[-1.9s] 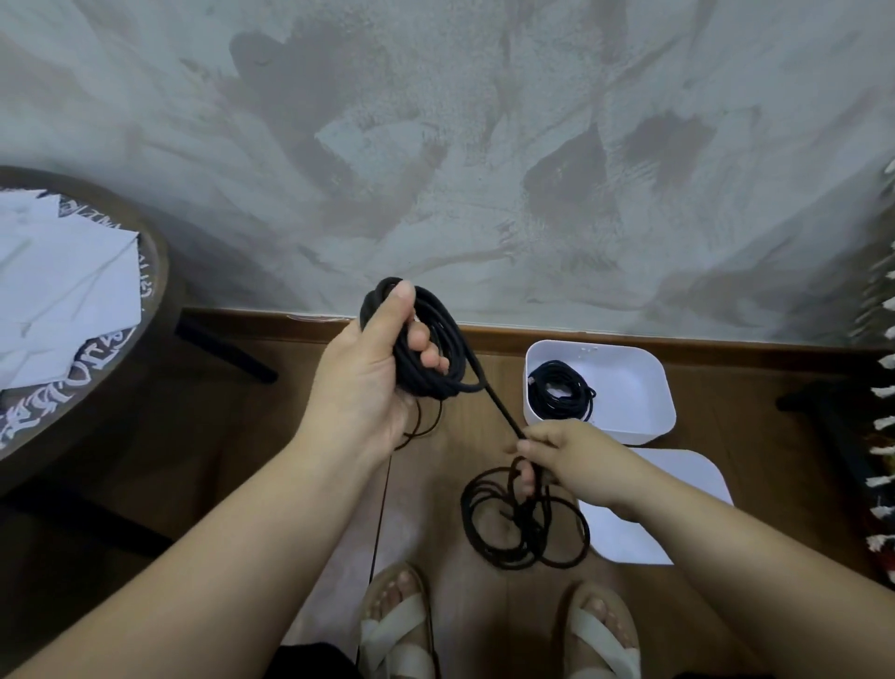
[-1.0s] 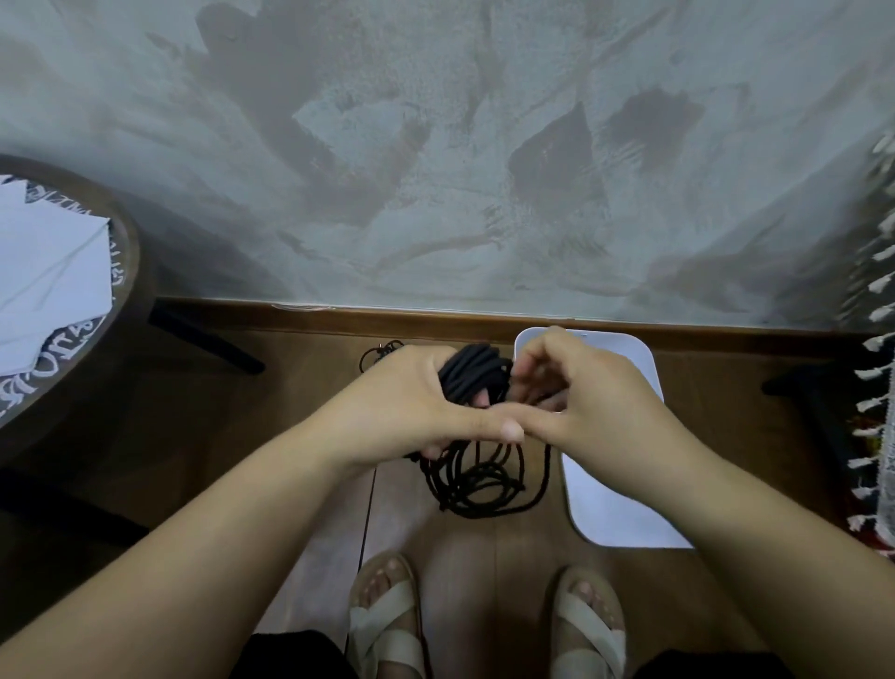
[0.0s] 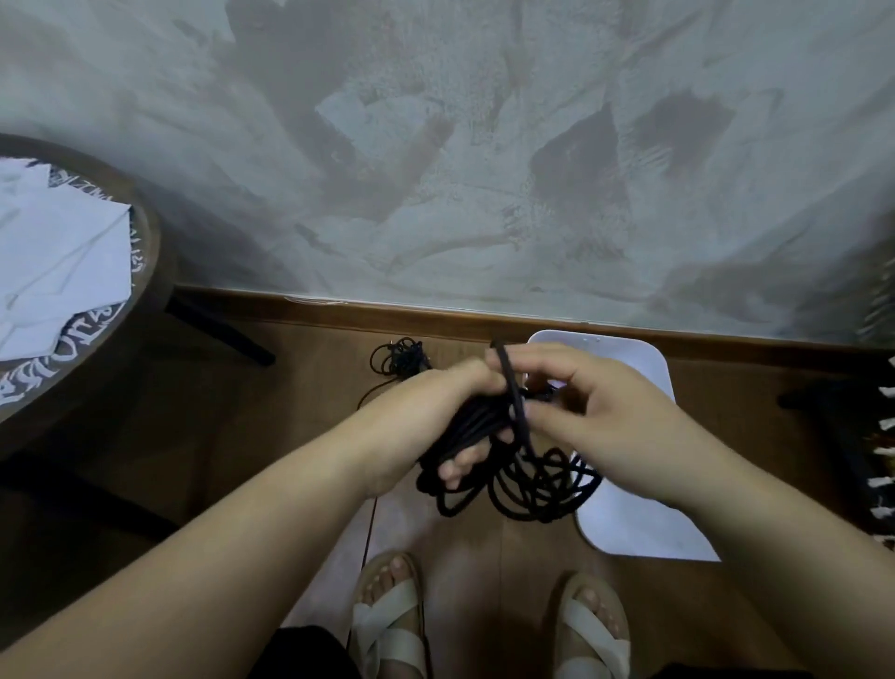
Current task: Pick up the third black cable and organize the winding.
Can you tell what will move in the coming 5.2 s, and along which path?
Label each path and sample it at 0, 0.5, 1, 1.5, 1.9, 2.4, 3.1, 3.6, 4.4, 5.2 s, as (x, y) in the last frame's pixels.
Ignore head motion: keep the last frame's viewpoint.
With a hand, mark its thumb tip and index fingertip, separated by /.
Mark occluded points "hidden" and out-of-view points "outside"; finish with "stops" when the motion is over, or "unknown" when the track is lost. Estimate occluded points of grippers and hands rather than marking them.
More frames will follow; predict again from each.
thick black cable with angled plug: (478, 431) (504, 452) (570, 352) (511, 434) (523, 435) (489, 374) (502, 409) (506, 427) (372, 329) (469, 366)
left hand: (504, 379)/(519, 442) (542, 389)/(517, 449) (465, 374)/(489, 399) (557, 420)/(551, 397) (537, 372)/(528, 426) (485, 323)/(477, 337) (541, 371)/(513, 401) (519, 324)/(505, 403) (356, 254)/(361, 289) (471, 304)/(460, 329)
right hand: (505, 397)/(472, 368) (493, 459)/(498, 395) (601, 300)/(595, 300) (502, 385)/(501, 359) (520, 346)/(514, 374) (466, 478)/(504, 289) (450, 513)/(468, 323) (508, 355)/(495, 372) (465, 462)/(452, 472) (542, 337)/(536, 378)

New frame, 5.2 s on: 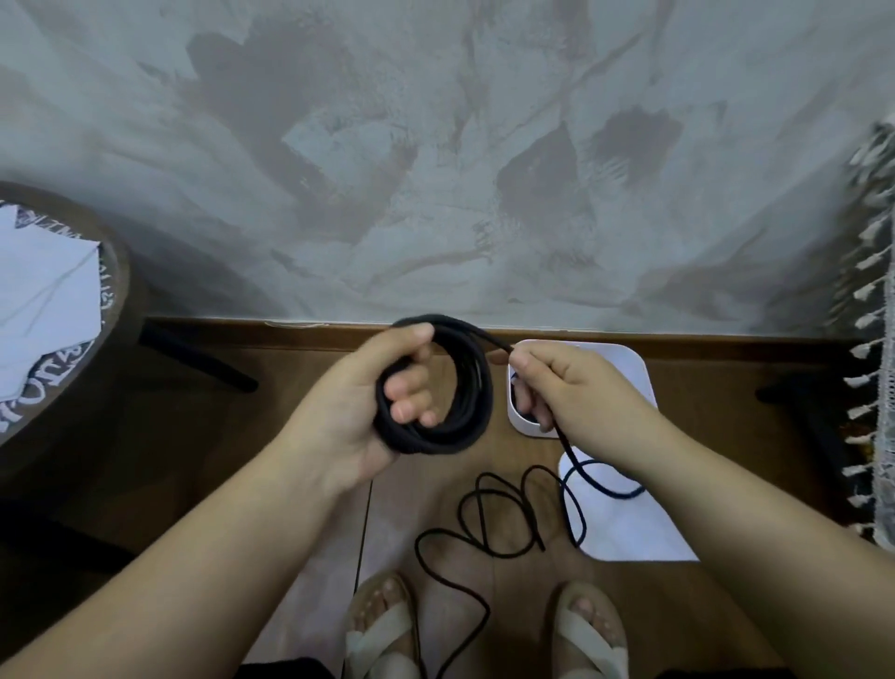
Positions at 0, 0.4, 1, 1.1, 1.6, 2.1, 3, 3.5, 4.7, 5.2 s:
thick black cable with angled plug: (436, 385) (311, 349) (456, 439) (488, 454) (467, 418) (467, 411) (441, 374) (487, 451) (413, 351) (361, 360)
left hand: (431, 326)/(422, 350) (269, 286)/(265, 314) (495, 354)/(496, 423) (489, 337)/(502, 427) (467, 394)/(444, 391) (449, 348)/(432, 384) (467, 371)/(450, 405) (485, 371)/(481, 421) (381, 308)/(372, 324) (352, 319)/(357, 336)
right hand: (509, 351)/(505, 392) (514, 421)/(518, 425) (454, 438)/(471, 429) (460, 410)/(494, 396) (451, 413)/(445, 372) (484, 332)/(454, 384) (429, 507)/(451, 506) (476, 382)/(493, 367) (468, 387)/(459, 439) (444, 499)/(434, 486)

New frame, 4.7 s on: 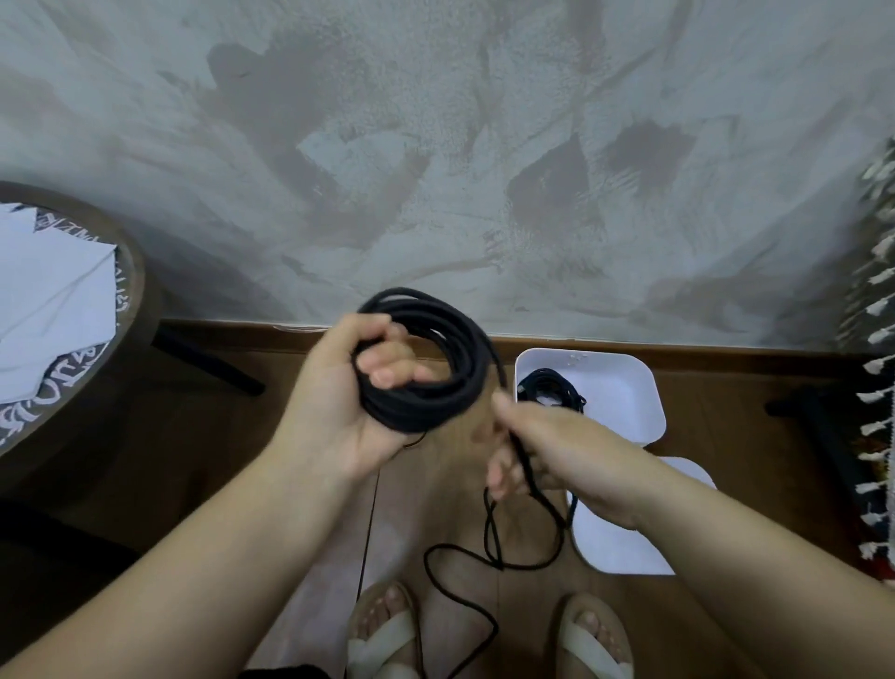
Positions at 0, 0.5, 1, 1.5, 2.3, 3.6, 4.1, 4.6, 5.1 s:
thick black cable with angled plug: (425, 360) (372, 367) (506, 461) (396, 333) (417, 389) (416, 346) (367, 384) (499, 471) (503, 491)
left hand: (395, 317)/(386, 332) (364, 326)/(369, 344) (510, 354)/(510, 430) (369, 300)/(349, 316) (421, 352)/(433, 376) (380, 299)/(371, 322) (331, 335)/(332, 348) (511, 407)/(511, 438) (510, 444)/(532, 443)
right hand: (479, 397)/(469, 448) (453, 508)/(442, 495) (466, 423)/(508, 398) (508, 386)/(518, 427) (440, 519)/(454, 511) (548, 338)/(538, 380) (508, 468)/(520, 467) (465, 452)/(502, 422) (478, 416)/(536, 402)

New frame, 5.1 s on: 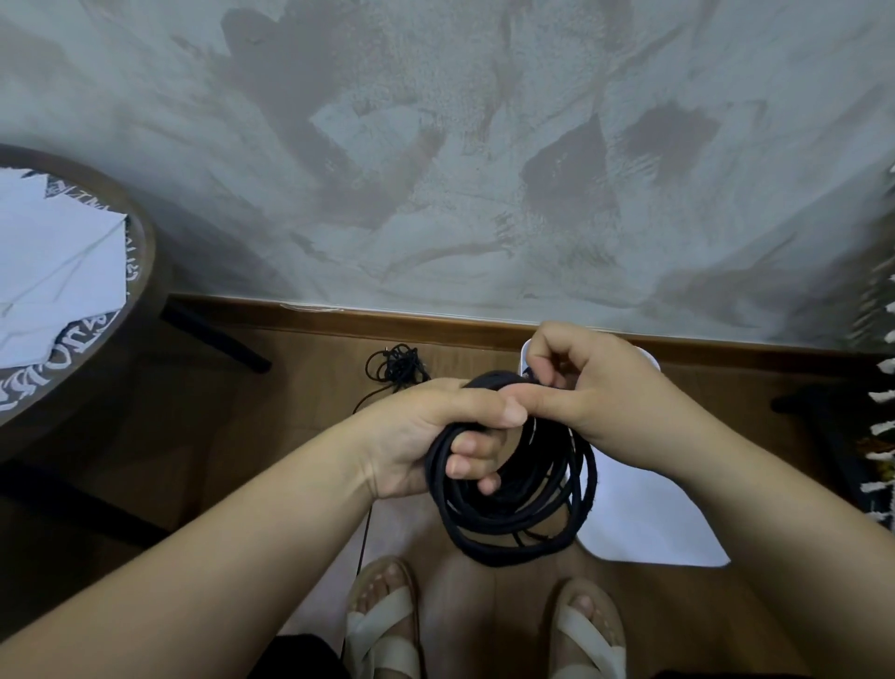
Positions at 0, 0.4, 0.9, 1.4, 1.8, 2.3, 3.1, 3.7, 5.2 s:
thick black cable with angled plug: (512, 470) (436, 328) (400, 346) (539, 472) (518, 464) (496, 419) (429, 359) (540, 481) (495, 434)
left hand: (521, 423)/(544, 424) (408, 289)/(394, 305) (393, 311)/(391, 322) (532, 390)/(536, 421) (525, 359)/(520, 418) (475, 396)/(463, 369) (439, 356)/(444, 379) (513, 351)/(540, 430) (488, 393)/(498, 394)
right hand: (488, 395)/(547, 384) (549, 353)/(546, 378) (473, 486)/(488, 501) (481, 426)/(540, 410) (492, 381)/(527, 404) (531, 334)/(537, 376) (453, 479)/(446, 471) (497, 421)/(478, 395) (492, 364)/(479, 390)

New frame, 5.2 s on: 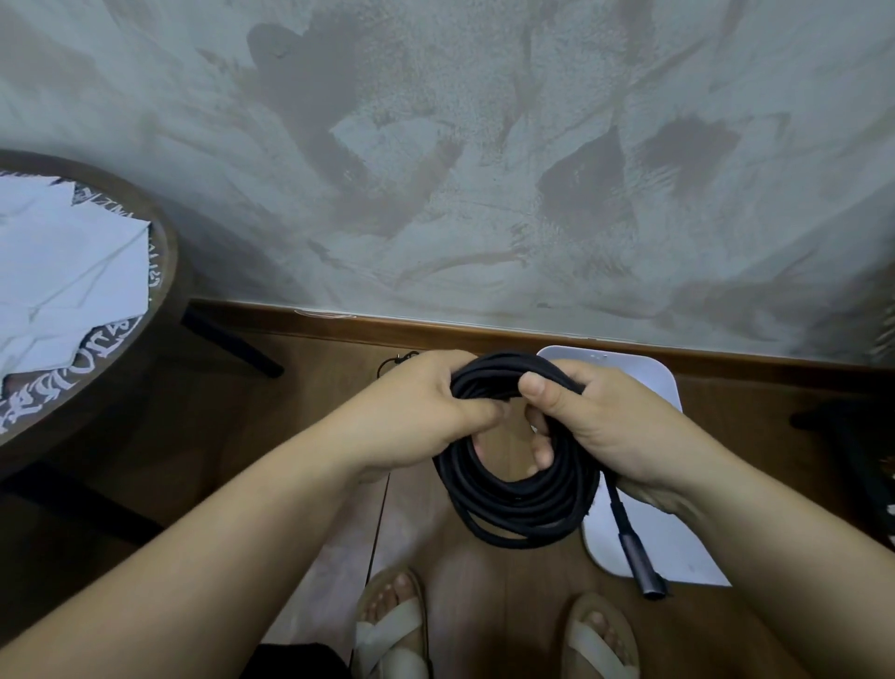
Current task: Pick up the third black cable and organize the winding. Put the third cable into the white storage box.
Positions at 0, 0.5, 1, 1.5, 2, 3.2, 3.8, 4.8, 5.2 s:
thick black cable with angled plug: (516, 449) (490, 446) (508, 438) (507, 432) (499, 449) (503, 418) (542, 437) (644, 404) (629, 413)
left hand: (507, 406)/(518, 408) (483, 406)/(474, 406) (510, 398)/(508, 398) (494, 402)/(504, 407) (479, 420)/(492, 421) (492, 389)/(479, 374) (534, 404)/(525, 382) (644, 385)/(638, 378) (631, 394)/(623, 385)
right hand: (515, 380)/(500, 405) (574, 444)/(568, 432) (529, 371)/(498, 395) (524, 434)/(501, 399) (498, 414)/(486, 414) (554, 358)/(507, 393) (541, 408)/(543, 427) (660, 389)/(665, 389) (650, 400)/(658, 405)

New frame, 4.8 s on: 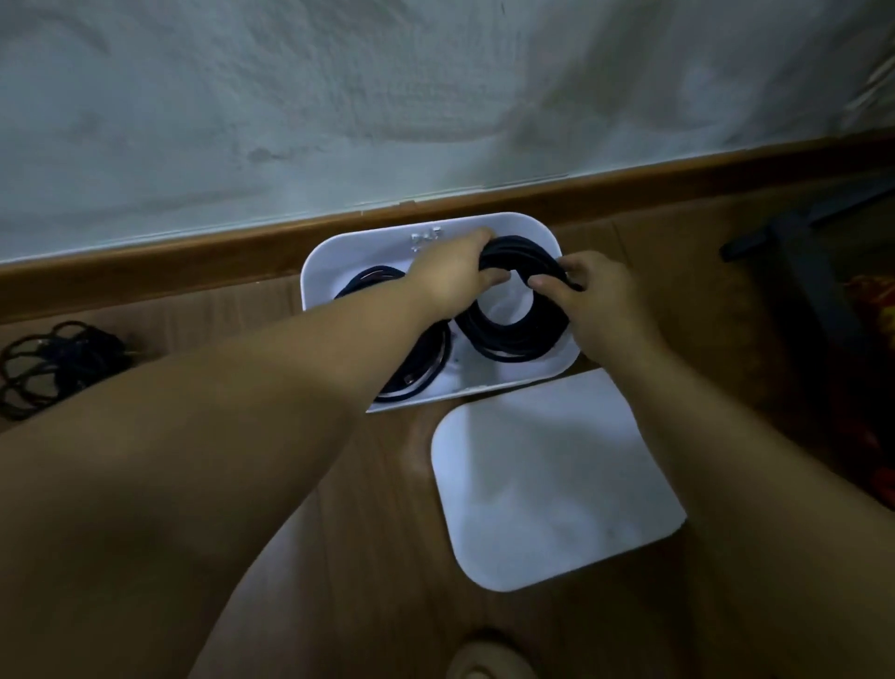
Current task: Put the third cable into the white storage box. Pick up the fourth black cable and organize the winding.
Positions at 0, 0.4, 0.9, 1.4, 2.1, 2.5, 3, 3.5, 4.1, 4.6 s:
thick black cable with angled plug: (512, 300) (496, 313) (494, 322) (485, 325) (484, 302) (484, 309) (486, 308) (490, 317) (490, 317) hidden
thin tangled black cable: (67, 367) (67, 367) (67, 367) (67, 367) (67, 367) (67, 367) (67, 367) (67, 367) (133, 429) outside
left hand: (506, 267)/(498, 252) (493, 282)/(481, 266) (482, 328)/(470, 269) (480, 325)/(466, 277) (457, 345)/(448, 299) (457, 330)/(462, 283) (423, 313)/(432, 285) (88, 458)/(90, 424) (73, 440)/(86, 426) outside
right hand: (530, 271)/(541, 264) (521, 288)/(537, 289) (527, 295)/(533, 287) (462, 365)/(465, 261) (461, 340)/(460, 257) (455, 322)/(463, 256) (454, 316)/(451, 283) (159, 471)/(144, 414) (129, 423)/(120, 426) (63, 539)/(82, 555)

